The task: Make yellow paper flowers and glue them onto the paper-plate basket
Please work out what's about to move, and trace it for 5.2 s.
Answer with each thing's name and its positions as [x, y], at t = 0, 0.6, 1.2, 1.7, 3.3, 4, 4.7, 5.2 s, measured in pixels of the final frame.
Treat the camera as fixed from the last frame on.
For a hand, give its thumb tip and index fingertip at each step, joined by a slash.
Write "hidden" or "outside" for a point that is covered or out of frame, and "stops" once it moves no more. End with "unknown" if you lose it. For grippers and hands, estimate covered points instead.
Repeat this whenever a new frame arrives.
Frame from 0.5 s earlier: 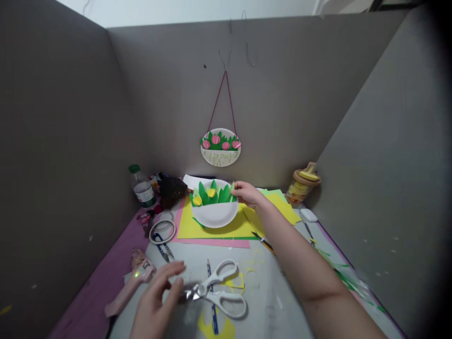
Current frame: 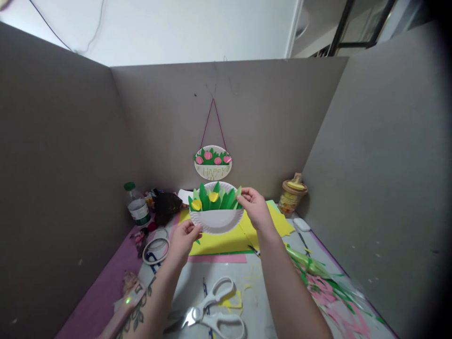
paper-plate basket with yellow flowers: [216, 207] [214, 210] [210, 214] [205, 209] [216, 209] [210, 214] [216, 234] [214, 234]
left hand: [204, 225]/[202, 224] [203, 227]/[203, 227] [201, 228]/[198, 230] [198, 226]/[195, 227] [204, 227]/[205, 230] [194, 229]/[194, 234] [184, 236]/[185, 243] [173, 243]/[176, 243]
right hand: [239, 196]/[239, 193] [220, 203]/[218, 205] [231, 196]/[229, 198] [241, 195]/[244, 194] [239, 209]/[241, 209] [229, 215]/[231, 214] [235, 229]/[235, 227] [229, 235]/[228, 237]

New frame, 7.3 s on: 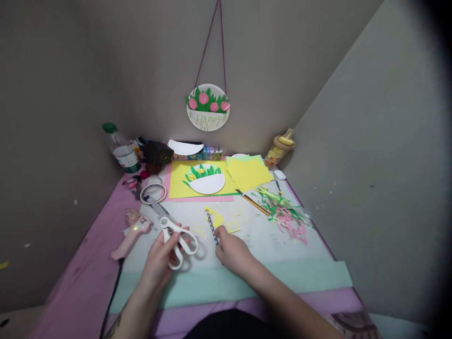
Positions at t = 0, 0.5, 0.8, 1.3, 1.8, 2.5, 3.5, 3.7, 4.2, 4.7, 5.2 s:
white scissors: [170, 227] [185, 237] [146, 232] [170, 235] [173, 232] [182, 225] [175, 192] stops
blue patterned pencil: [213, 230] [201, 233] [155, 225] [179, 235] [182, 227] [188, 219] [233, 196] [233, 196] [229, 195] [229, 195] hidden
yellow paper offcut: [217, 218] [217, 218] [217, 218] [260, 210] [272, 205] stops
brown cup with yellow flip lid: [279, 151] [279, 151] [279, 151] [279, 151] [279, 151] [279, 151] [279, 151] [279, 151] [279, 148] [287, 139] [265, 197]
left hand: [181, 232]/[180, 226] [192, 242]/[197, 236] [154, 237]/[157, 231] [175, 241]/[179, 242] [180, 242]/[182, 238] [189, 230]/[192, 227] [179, 196]/[177, 196] [175, 197]/[171, 193] [184, 201]/[182, 196] [185, 201]/[186, 197] [275, 212]/[281, 169]
right hand: [220, 247]/[215, 236] [210, 254]/[206, 248] [187, 257]/[184, 240] [233, 216]/[235, 202] [228, 230]/[223, 221] [224, 226]/[226, 207] [238, 205]/[236, 195] [235, 206]/[232, 197] [270, 154]/[286, 151] [275, 143]/[293, 137] [239, 214]/[248, 181]

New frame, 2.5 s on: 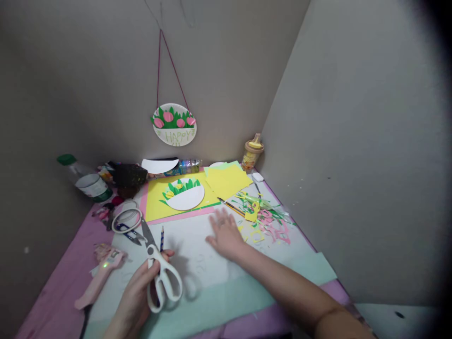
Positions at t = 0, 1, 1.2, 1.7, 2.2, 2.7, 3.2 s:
white scissors: [155, 255] [150, 217] stops
blue patterned pencil: [162, 247] [214, 210] [213, 210] [208, 209] [208, 209] hidden hidden
brown cup with yellow flip lid: [252, 153] [252, 153] [252, 153] [252, 155] [255, 145] [227, 212] [237, 231]
left hand: [162, 260]/[168, 255] [154, 221]/[154, 220] [151, 222]/[148, 218] [160, 225]/[159, 219] [161, 226]/[162, 221] [234, 229]/[229, 186] [233, 185]/[234, 184]
right hand: [205, 244]/[207, 223] [219, 218]/[217, 207] [216, 220]/[213, 211] [244, 162]/[259, 157] [245, 151]/[261, 143] [208, 233]/[214, 196] [229, 254]/[240, 213]

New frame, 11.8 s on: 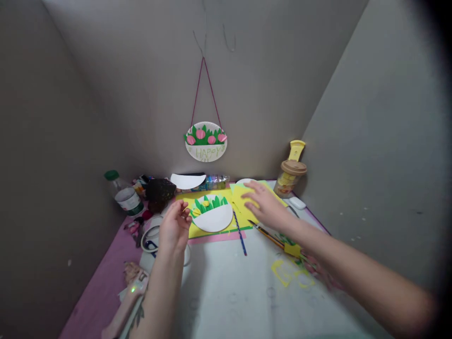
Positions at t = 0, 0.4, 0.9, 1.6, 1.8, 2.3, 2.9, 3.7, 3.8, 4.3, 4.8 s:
blue patterned pencil: [240, 234] [240, 234] [252, 228] [270, 220] [273, 236] [267, 250] [276, 265] stops
small yellow paper sheet: [251, 202] [256, 199] [227, 220] [211, 255] [216, 260] stops
left hand: [183, 203]/[181, 203] [179, 203]/[177, 203] [209, 223]/[201, 206] [184, 256]/[187, 236] [185, 256]/[185, 237] [232, 281]/[237, 266] stops

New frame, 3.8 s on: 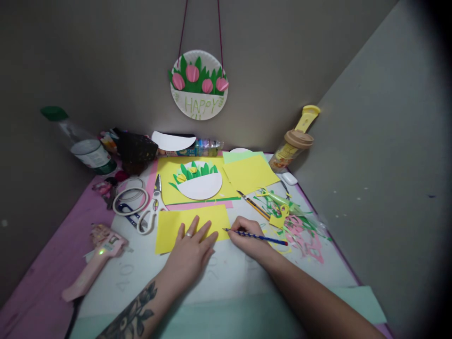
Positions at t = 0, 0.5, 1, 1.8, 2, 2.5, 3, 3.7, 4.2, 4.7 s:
right hand: [232, 231]/[236, 235] [231, 232]/[235, 236] [232, 237]/[236, 240] [239, 236]/[243, 239] [237, 231]/[241, 235] [232, 231]/[235, 235] [232, 230]/[236, 233] [236, 229]/[239, 232] [238, 230]/[242, 233] [240, 232]/[244, 234]

